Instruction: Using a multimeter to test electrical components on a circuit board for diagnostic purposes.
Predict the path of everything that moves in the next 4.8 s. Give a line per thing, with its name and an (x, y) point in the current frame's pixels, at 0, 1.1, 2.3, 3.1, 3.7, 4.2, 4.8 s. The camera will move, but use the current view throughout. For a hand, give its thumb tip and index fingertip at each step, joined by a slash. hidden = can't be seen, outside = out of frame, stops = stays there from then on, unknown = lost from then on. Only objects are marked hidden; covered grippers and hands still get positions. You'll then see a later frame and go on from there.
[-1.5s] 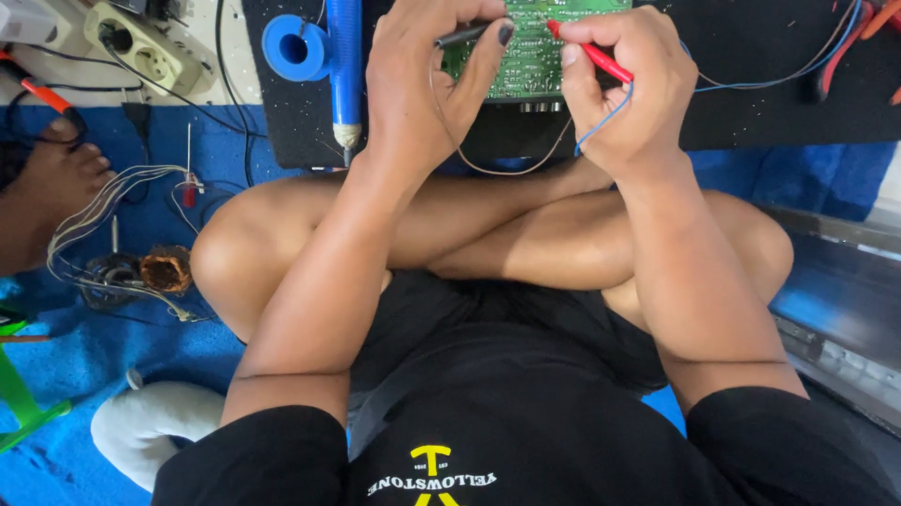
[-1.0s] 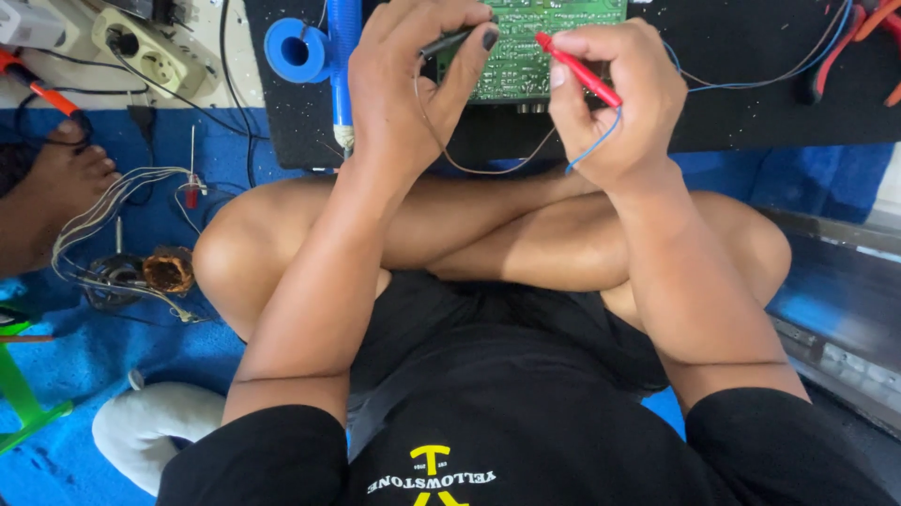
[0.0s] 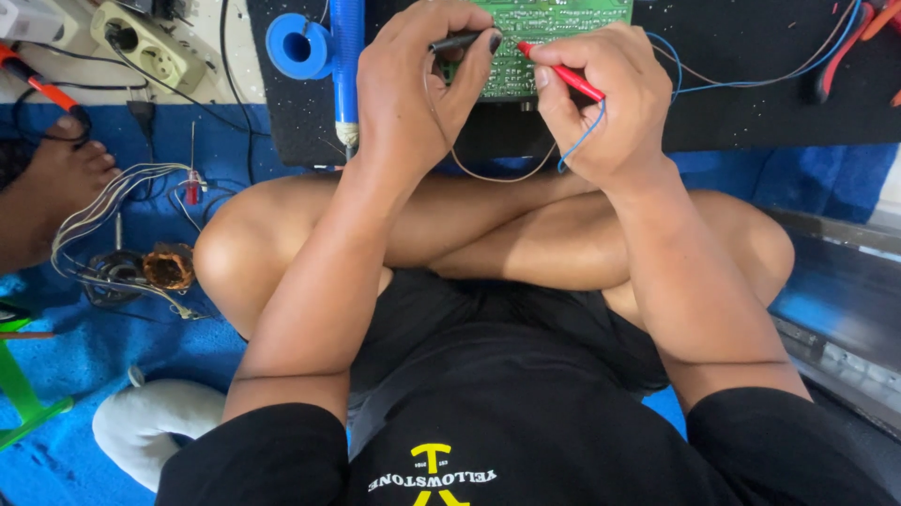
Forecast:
red multimeter probe: (562, 72) (561, 62) (563, 55) (571, 48) (572, 44) (711, 48) (680, 45)
black multimeter probe: (458, 41) (449, 34) (453, 34) (454, 34) (463, 32) (406, 43) (398, 56)
left hand: (491, 44)/(484, 22) (484, 36)/(479, 17) (486, 34)/(481, 15) (488, 35)/(480, 14) (495, 36)/(488, 15) (440, 36)/(435, 9) (423, 53)/(413, 25)
right hand: (541, 70)/(540, 59) (541, 60)/(539, 45) (544, 53)/(543, 38) (554, 44)/(552, 25) (554, 43)/(557, 23) (689, 32)/(701, 11) (649, 50)/(659, 22)

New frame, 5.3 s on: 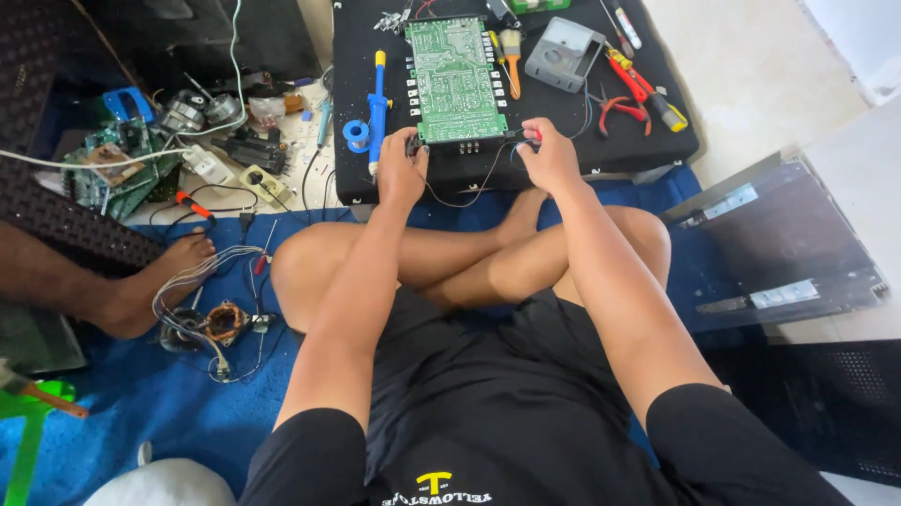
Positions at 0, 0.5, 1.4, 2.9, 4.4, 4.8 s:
red multimeter probe: (531, 135) (540, 126) (529, 125) (514, 167) (494, 150) (491, 156)
black multimeter probe: (412, 145) (412, 143) (416, 128) hidden (438, 152) (437, 152)
left hand: (425, 150)/(414, 133) (423, 140)/(416, 123) (431, 121)/(430, 111) (456, 156)/(446, 169) (449, 155)/(452, 151) (449, 156)/(449, 151)
right hand: (522, 148)/(525, 129) (531, 122)/(529, 110) (526, 123)/(525, 122) (496, 171)/(506, 166) (485, 145)/(483, 146) (481, 158)/(479, 152)

